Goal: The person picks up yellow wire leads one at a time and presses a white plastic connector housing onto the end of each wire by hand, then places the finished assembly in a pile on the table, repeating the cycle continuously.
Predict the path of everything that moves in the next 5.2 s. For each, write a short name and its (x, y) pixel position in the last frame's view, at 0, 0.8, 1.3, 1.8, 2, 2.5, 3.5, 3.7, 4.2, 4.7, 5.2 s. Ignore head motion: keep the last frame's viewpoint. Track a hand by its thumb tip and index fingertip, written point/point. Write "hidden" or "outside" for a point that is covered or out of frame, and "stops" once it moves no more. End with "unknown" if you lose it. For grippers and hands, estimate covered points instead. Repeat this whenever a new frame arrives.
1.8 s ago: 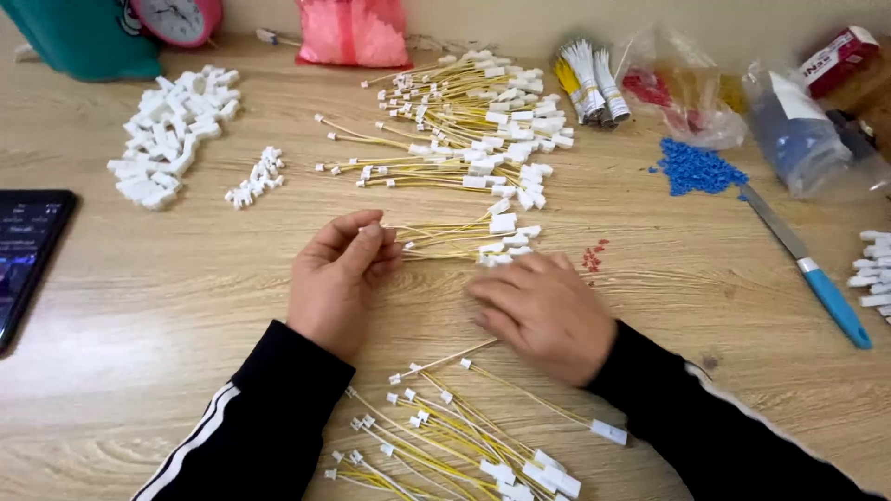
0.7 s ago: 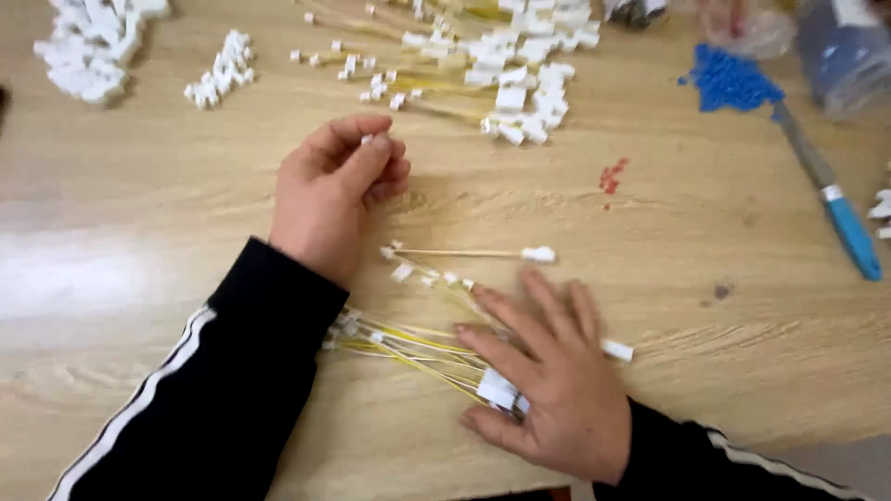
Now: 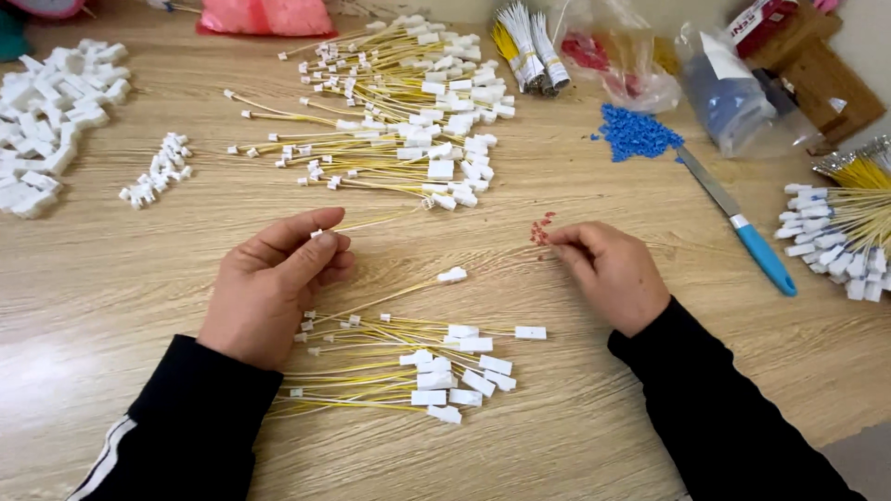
yellow wire lead with white connectors: (383, 220) (389, 224) (368, 230) (364, 233) (361, 237) (354, 241) (356, 241) (372, 230) (386, 231) (390, 239) (391, 240)
left hand: (330, 241)/(338, 215) (333, 240)/(344, 216) (342, 237)/(354, 219) (361, 241)/(360, 228) (353, 240)/(354, 231) (320, 233)/(329, 233) (331, 236)/(342, 225) (330, 231)/(352, 216) (328, 227)/(347, 220) (333, 225)/(350, 240) (338, 227)/(351, 238)
right hand: (557, 248)/(550, 239) (516, 250)/(511, 243) (366, 216)/(358, 216) (357, 236)/(355, 214) (357, 234)/(358, 214) (356, 231)/(356, 236) (355, 235)/(360, 233) (353, 231)/(347, 221) (355, 232)/(349, 225) (347, 238)/(339, 236) (351, 237)/(341, 235)

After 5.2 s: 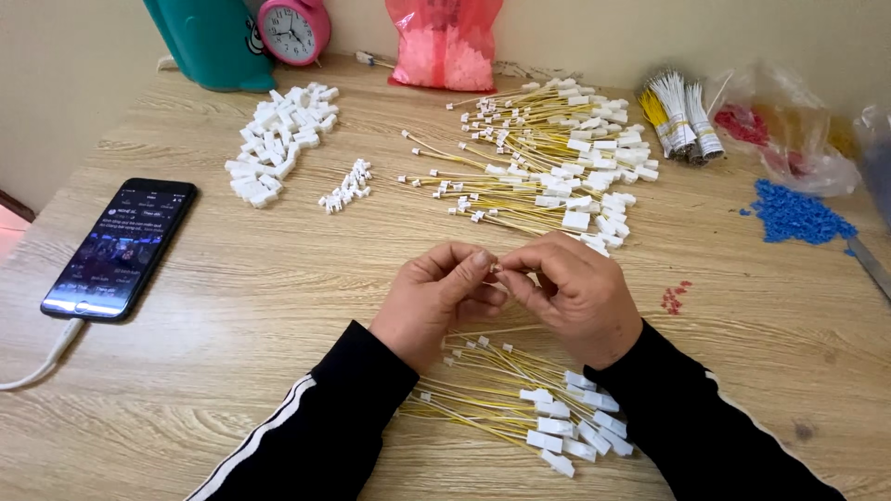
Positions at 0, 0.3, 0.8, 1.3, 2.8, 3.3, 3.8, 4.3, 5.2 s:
yellow wire lead with white connectors: (529, 276) (526, 276) (529, 281) (527, 279) (534, 275) (523, 258) (524, 228) stops
yellow wire lead with white connectors: (517, 328) (517, 328) (517, 328) (517, 328) (517, 328) (517, 328) (505, 327) (531, 260) (524, 263)
left hand: (487, 254)/(493, 266) (484, 251)/(490, 276) (485, 250)/(487, 279) (481, 248)/(486, 276) (485, 253)/(491, 276) (487, 241)/(490, 255) (455, 232)/(457, 235) (465, 237)/(483, 234) (473, 259)/(476, 252)
right hand: (504, 266)/(498, 262) (504, 266)/(493, 267) (500, 268)/(494, 272) (504, 266)/(492, 262) (498, 275)/(491, 262) (502, 256)/(494, 243) (520, 328)/(533, 325) (560, 274)/(560, 276) (558, 265)/(558, 268)

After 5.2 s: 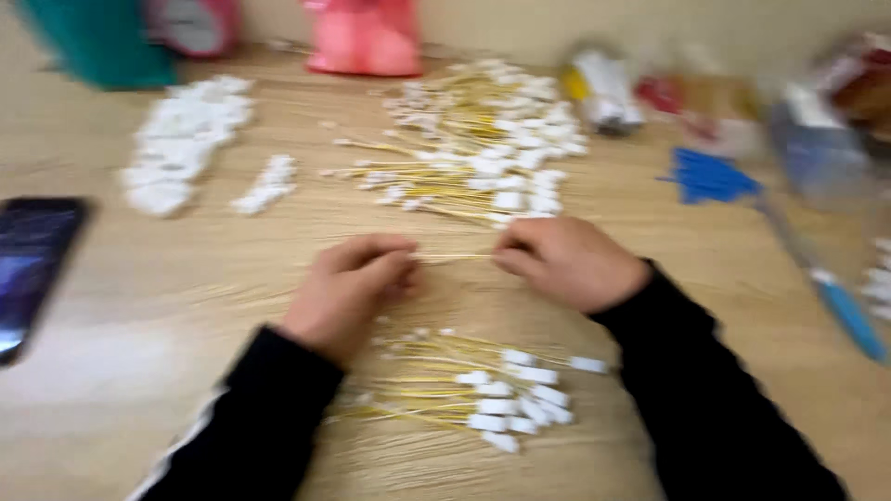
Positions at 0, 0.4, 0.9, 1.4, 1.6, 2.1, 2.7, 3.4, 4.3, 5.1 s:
yellow wire lead with white connectors: (462, 256) (480, 264) (481, 260) (478, 266) (479, 269) (487, 273) (438, 264) (460, 268) (460, 269) (467, 266)
right hand: (495, 254)/(497, 257) (634, 263)/(620, 261) (627, 277)/(610, 280) (582, 306)/(578, 295) (578, 307)/(575, 302) (531, 292)/(527, 281) (446, 262)/(442, 258) (439, 260)/(419, 241) (436, 262)/(425, 260) (436, 266)/(430, 253)

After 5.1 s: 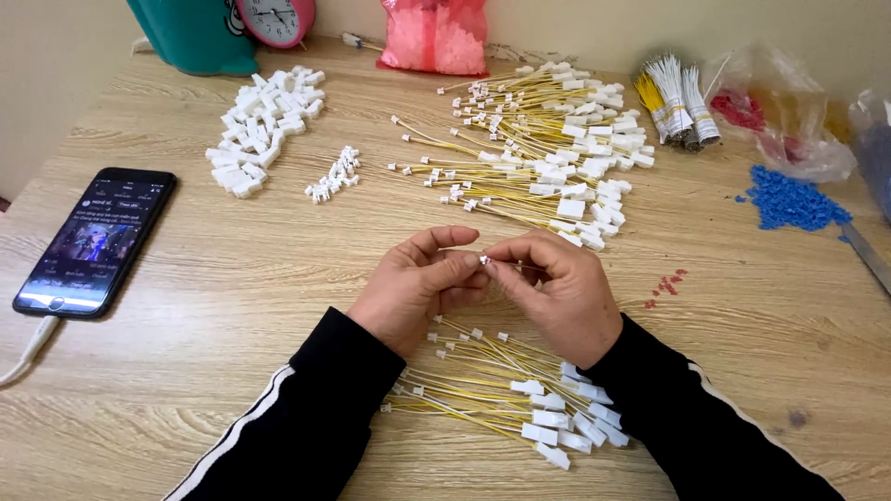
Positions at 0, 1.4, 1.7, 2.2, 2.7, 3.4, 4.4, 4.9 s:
yellow wire lead with white connectors: (526, 269) (501, 270) (502, 275) (504, 282) (524, 296) (525, 268) (525, 273) (523, 275)
left hand: (474, 259)/(472, 239) (485, 263)/(491, 252) (493, 266)/(496, 256) (491, 260)/(494, 260) (486, 262)/(492, 266) (474, 254)/(470, 237) stops
right hand: (492, 266)/(488, 252) (502, 246)/(497, 253) (497, 246)/(495, 256) (492, 251)/(482, 249) (496, 254)/(485, 250) stops

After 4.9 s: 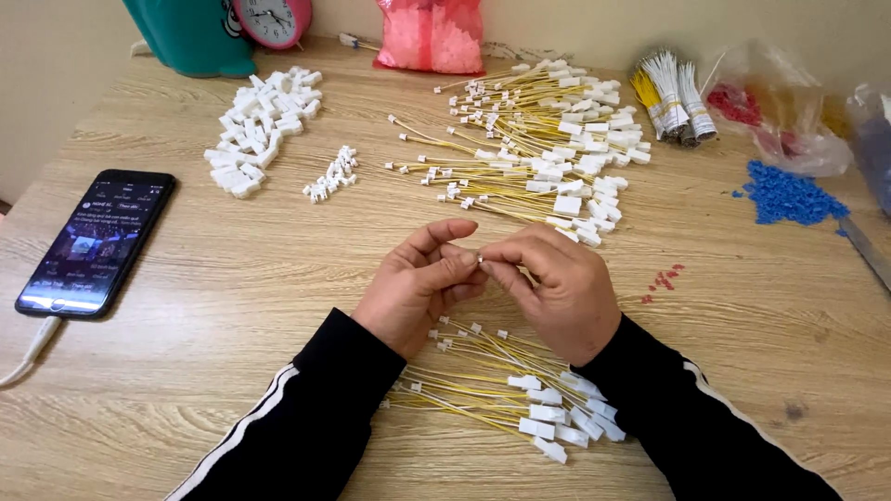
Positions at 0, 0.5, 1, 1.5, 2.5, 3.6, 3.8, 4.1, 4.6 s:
yellow wire lead with white connectors: (521, 270) (519, 265) (521, 263) (523, 264) (525, 257) (501, 219) (502, 227) stops
yellow wire lead with white connectors: hidden hidden hidden hidden (534, 332) (523, 272) (540, 275) stops
left hand: (473, 256)/(471, 230) (473, 259)/(473, 232) (474, 261)/(473, 232) (481, 256)/(480, 227) (484, 249)/(492, 242) (472, 265)/(479, 254) stops
right hand: (490, 254)/(479, 252) (488, 257)/(478, 247) (496, 255)/(485, 250) (494, 260)/(486, 247) (514, 323)/(536, 329) (567, 249)/(551, 234) (693, 269)/(670, 260) (676, 299)/(655, 296) (651, 298)/(641, 292)

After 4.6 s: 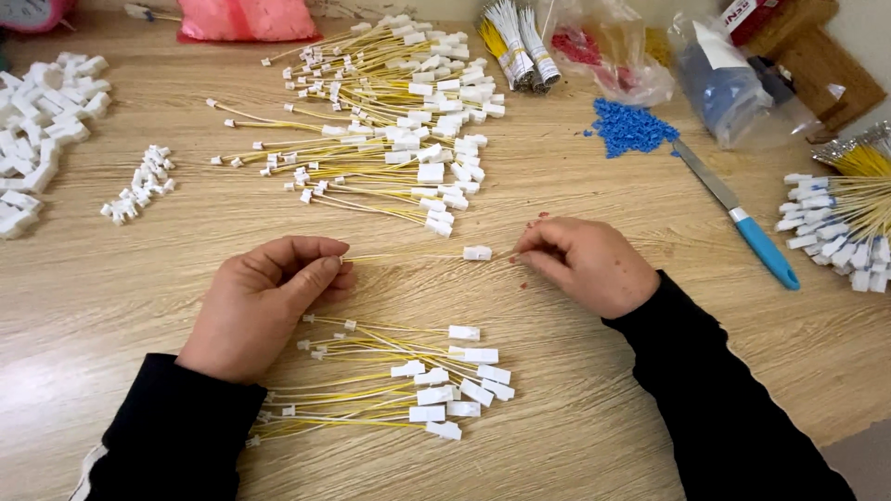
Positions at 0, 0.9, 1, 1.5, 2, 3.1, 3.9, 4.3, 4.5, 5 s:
yellow wire lead with white connectors: (415, 256) (402, 264) (381, 267) (356, 271) (356, 270) (378, 264) (387, 253) (383, 252) stops
left hand: (337, 264)/(348, 251) (346, 270)/(358, 251) (347, 271)/(358, 252) (346, 262)/(356, 255) (344, 266)/(355, 259) (334, 260)/(328, 229) (336, 260)/(328, 226) (342, 254)/(336, 221) (336, 247)/(321, 207) (304, 229)/(306, 223)
right hand: (526, 256)/(517, 252) (423, 246)/(423, 253) (373, 246)/(370, 254) (336, 246)/(335, 252) (339, 261)/(326, 262) (345, 263)/(331, 263) (359, 267)/(342, 257) (352, 254)/(336, 244) (345, 247)/(329, 239) (458, 348)/(463, 333)

